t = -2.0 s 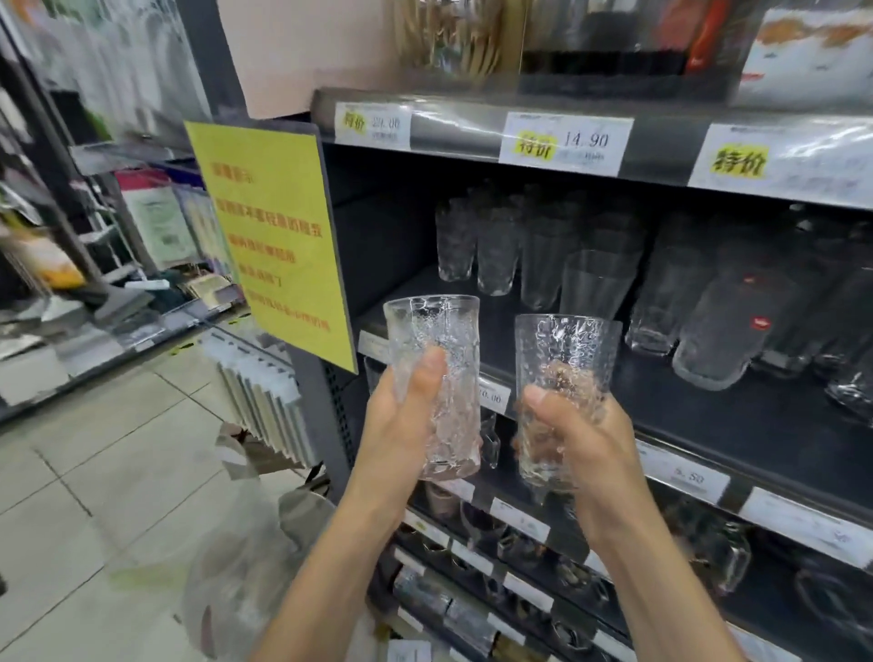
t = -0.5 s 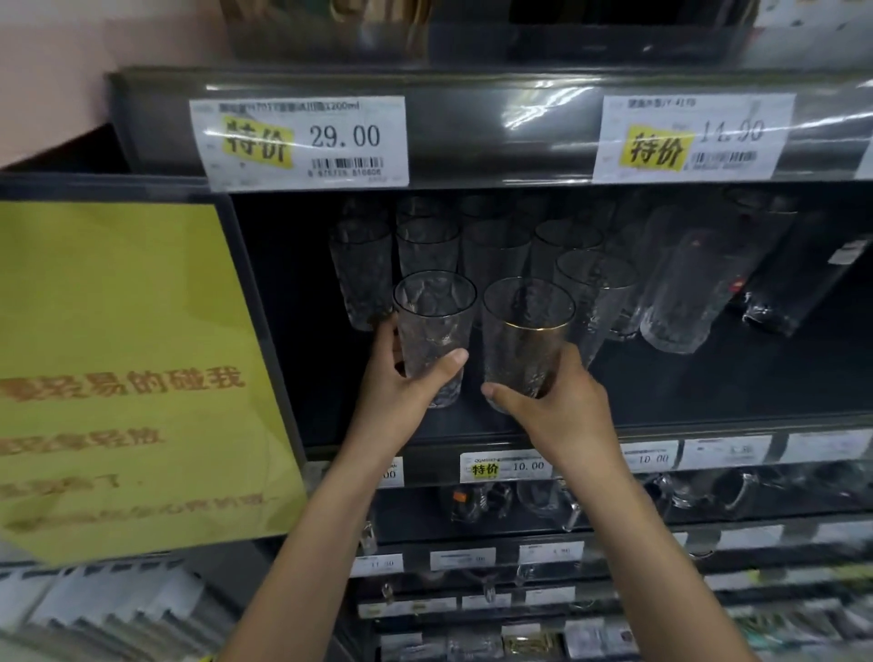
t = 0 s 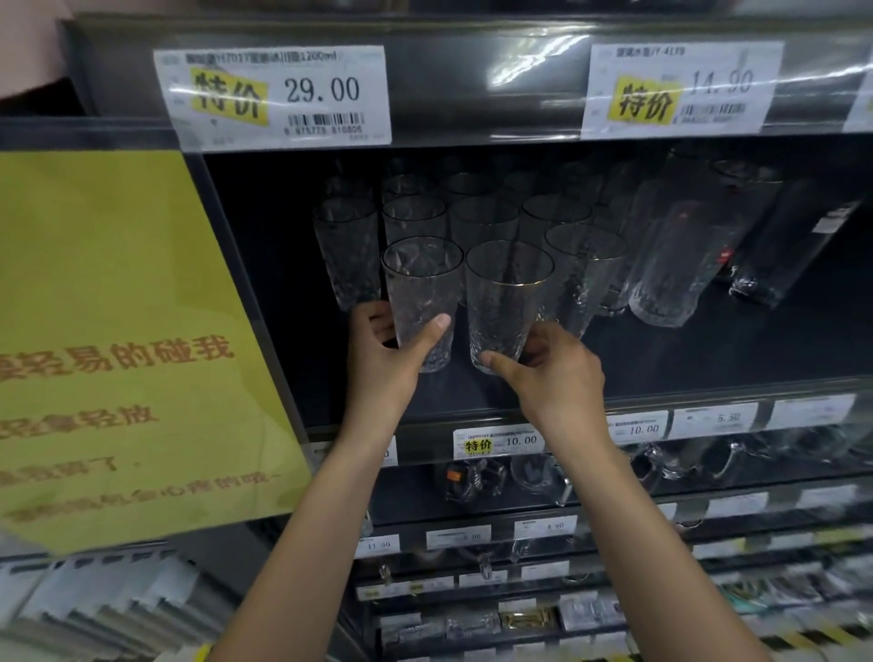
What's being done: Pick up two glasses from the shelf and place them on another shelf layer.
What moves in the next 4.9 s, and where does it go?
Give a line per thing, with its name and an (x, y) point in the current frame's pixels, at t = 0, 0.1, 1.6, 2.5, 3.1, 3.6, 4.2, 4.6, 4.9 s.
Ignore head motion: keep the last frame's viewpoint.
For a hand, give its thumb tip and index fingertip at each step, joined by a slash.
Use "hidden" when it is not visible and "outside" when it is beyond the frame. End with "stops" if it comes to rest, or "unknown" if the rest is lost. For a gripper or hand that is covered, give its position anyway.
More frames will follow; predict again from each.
crinkle-textured gold-rimmed glass: (423, 303) (422, 300) (422, 286) (424, 284) (425, 284) (425, 284) hidden hidden hidden
dimpled gold-rimmed glass: (503, 306) (502, 302) (499, 286) (499, 285) (498, 288) (498, 288) hidden hidden hidden
left hand: (446, 319)/(399, 303) (444, 316)/(400, 301) (429, 306)/(405, 303) (427, 303)/(407, 303) (438, 319)/(435, 305) (733, 383)/(747, 386) outside outside outside
right hand: (481, 352)/(514, 337) (484, 345)/(514, 332) (490, 328)/(519, 316) (492, 327)/(519, 311) (546, 351)/(541, 343) outside outside outside outside

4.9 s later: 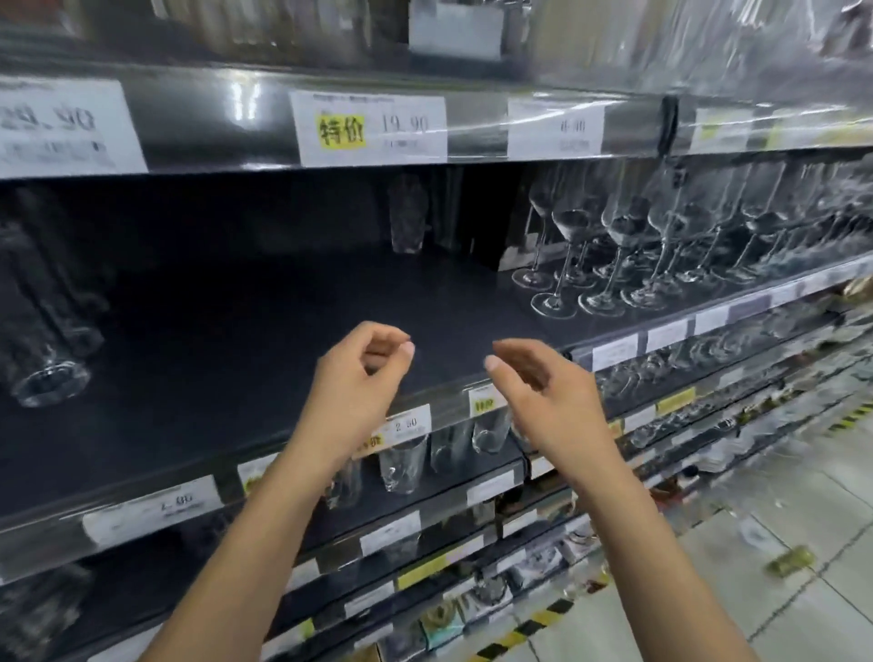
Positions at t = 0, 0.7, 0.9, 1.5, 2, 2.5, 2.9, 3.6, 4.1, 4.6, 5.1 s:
crinkle-textured clear glass: (406, 214) (406, 214) (406, 214) (409, 232) (398, 254) (390, 261) (400, 294) (419, 405) outside hidden hidden
tall dimpled gold-rimmed glass: (446, 209) (446, 209) (446, 209) (450, 224) (457, 239) (480, 242) (495, 268) (534, 334) (403, 513) hidden hidden
left hand: (410, 344)/(414, 341) (397, 253)/(391, 252) (407, 236)/(387, 232) (418, 225)/(403, 210) (409, 233)/(397, 222) (420, 275)/(403, 260) (438, 303)/(413, 295) (483, 365)/(405, 359) outside unknown
right hand: (488, 358)/(487, 345) (455, 257)/(459, 251) (448, 245)/(461, 239) (433, 226)/(460, 223) (431, 234)/(457, 226) (454, 275)/(471, 254) (473, 303)/(473, 278) (529, 347)/(479, 364) (432, 562)/(313, 539) unknown

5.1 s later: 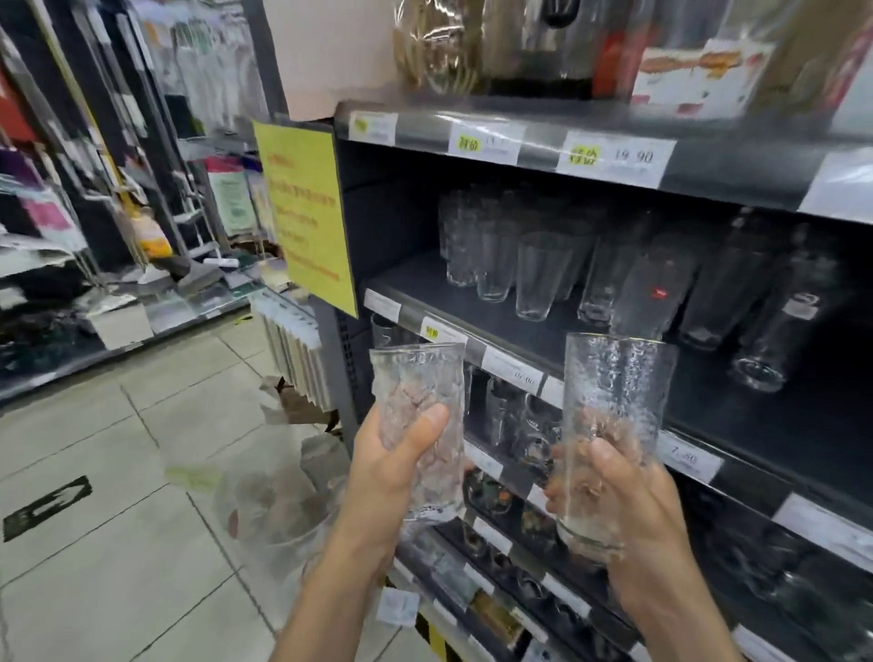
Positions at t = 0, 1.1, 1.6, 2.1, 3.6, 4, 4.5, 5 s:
crinkle-textured clear glass: (421, 430) (518, 335) (473, 307) (418, 250) (426, 238) (429, 237) stops
tall dimpled gold-rimmed glass: (608, 444) (634, 378) (586, 342) (653, 299) (705, 316) (702, 310) (711, 313) (710, 313)
left hand: (451, 411)/(438, 379) (536, 331)/(538, 324) (483, 281)/(497, 292) (426, 230)/(424, 229) (440, 244)/(427, 228) (440, 239)/(431, 226) (439, 238)/(428, 238) (441, 236)/(436, 235)
right hand: (591, 460)/(567, 423) (597, 366)/(631, 384) (555, 334)/(595, 350) (620, 305)/(661, 294) (659, 318)/(721, 333) (655, 304)/(713, 326) (668, 316)/(728, 339) (668, 321)/(723, 337)

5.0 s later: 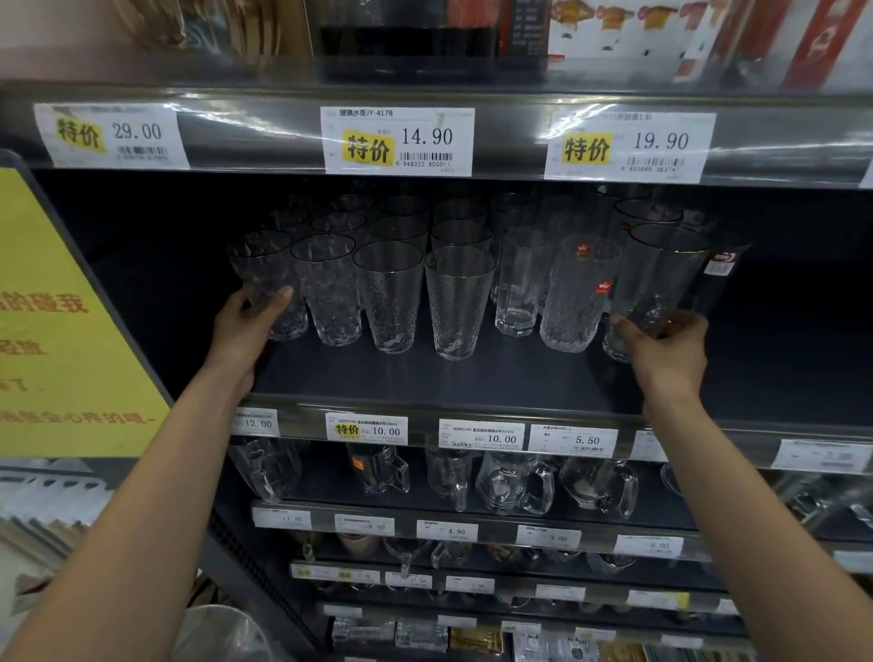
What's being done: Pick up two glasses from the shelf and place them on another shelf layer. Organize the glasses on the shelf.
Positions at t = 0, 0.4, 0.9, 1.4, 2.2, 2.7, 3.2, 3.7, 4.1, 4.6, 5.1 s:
left hand: (291, 288)/(280, 287) (292, 288)/(273, 286) (315, 292)/(298, 261) (660, 340)/(619, 337) (673, 325)/(611, 329) (669, 327)/(616, 323) (679, 327)/(614, 319) (664, 333)/(636, 325) (676, 328)/(629, 313) (666, 330)/(631, 313) (664, 329)/(626, 312)
right hand: (615, 313)/(660, 312) (616, 313)/(661, 310) (719, 300)/(737, 309) (695, 342)/(720, 321) (682, 332)/(702, 311) (683, 329)/(692, 306) stops

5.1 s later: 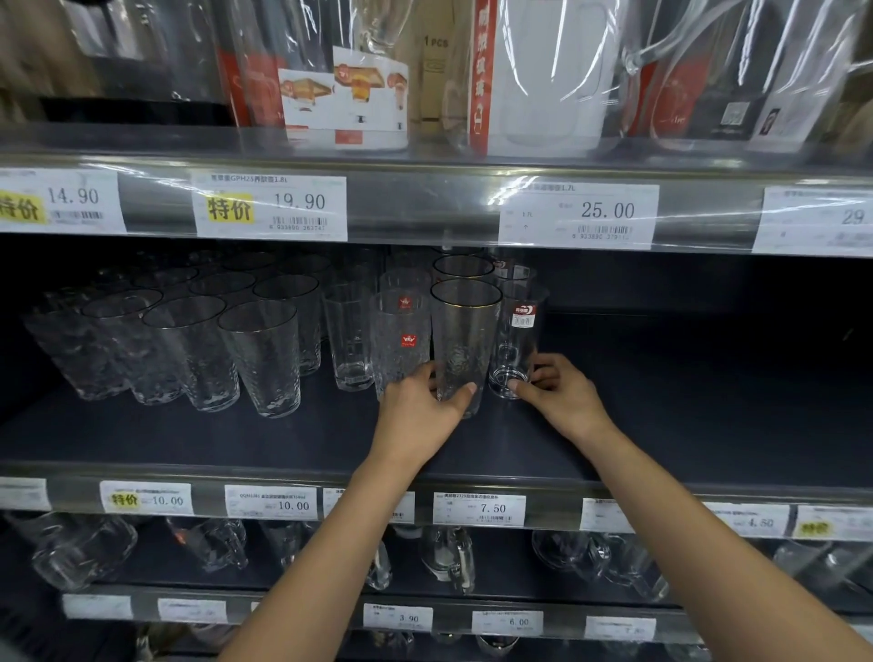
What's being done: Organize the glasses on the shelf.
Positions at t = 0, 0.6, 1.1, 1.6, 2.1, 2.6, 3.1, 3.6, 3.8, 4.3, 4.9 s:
left hand: (471, 382)/(447, 365) (471, 380)/(448, 364) (472, 380)/(444, 365) (477, 382)/(436, 376) (480, 383)/(432, 368) (482, 377)/(425, 369) (474, 376)/(440, 365) (473, 380)/(453, 374) (472, 380)/(451, 370) (473, 380)/(456, 369) (381, 388)/(376, 397)
right hand: (509, 384)/(526, 363) (509, 384)/(526, 364) (509, 383)/(526, 363) (508, 383)/(524, 363) (508, 383)/(526, 363) (509, 384)/(526, 363) (509, 383)/(526, 362) (510, 383)/(527, 363) (510, 382)/(527, 362) (511, 384)/(527, 364) (475, 407)/(477, 408)

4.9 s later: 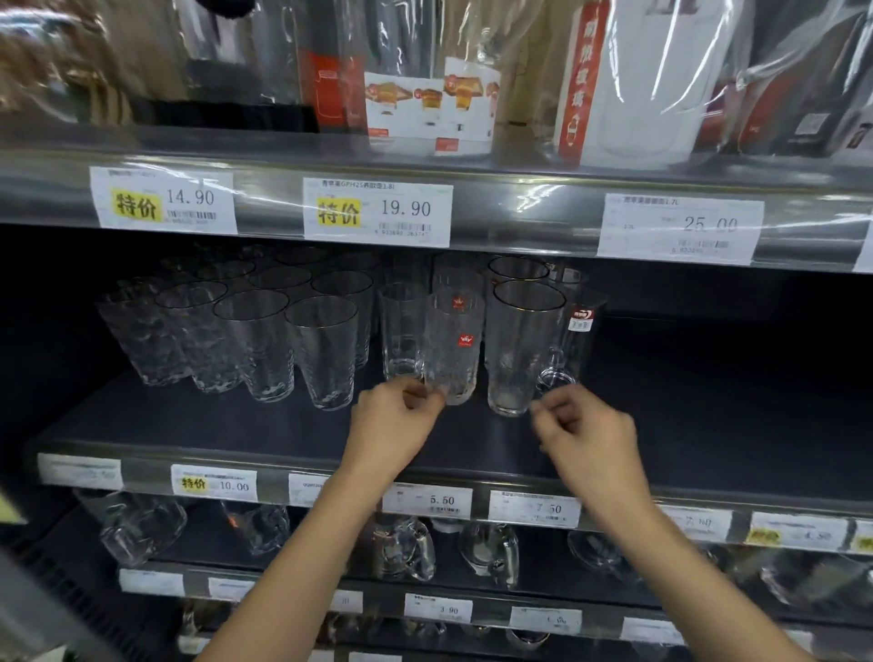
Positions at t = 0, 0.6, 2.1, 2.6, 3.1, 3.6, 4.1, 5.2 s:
left hand: (438, 387)/(431, 395) (417, 357)/(394, 347) (408, 360)/(388, 342) (408, 361)/(385, 341) (407, 361)/(379, 337) (408, 361)/(381, 339) (364, 397)/(371, 397) (278, 378)/(268, 358)
right hand: (534, 409)/(536, 411) (442, 394)/(471, 373) (437, 371)/(477, 362) (438, 374)/(476, 365) (440, 374)/(474, 360) (441, 375)/(473, 363) (414, 389)/(436, 377) (311, 393)/(344, 368)

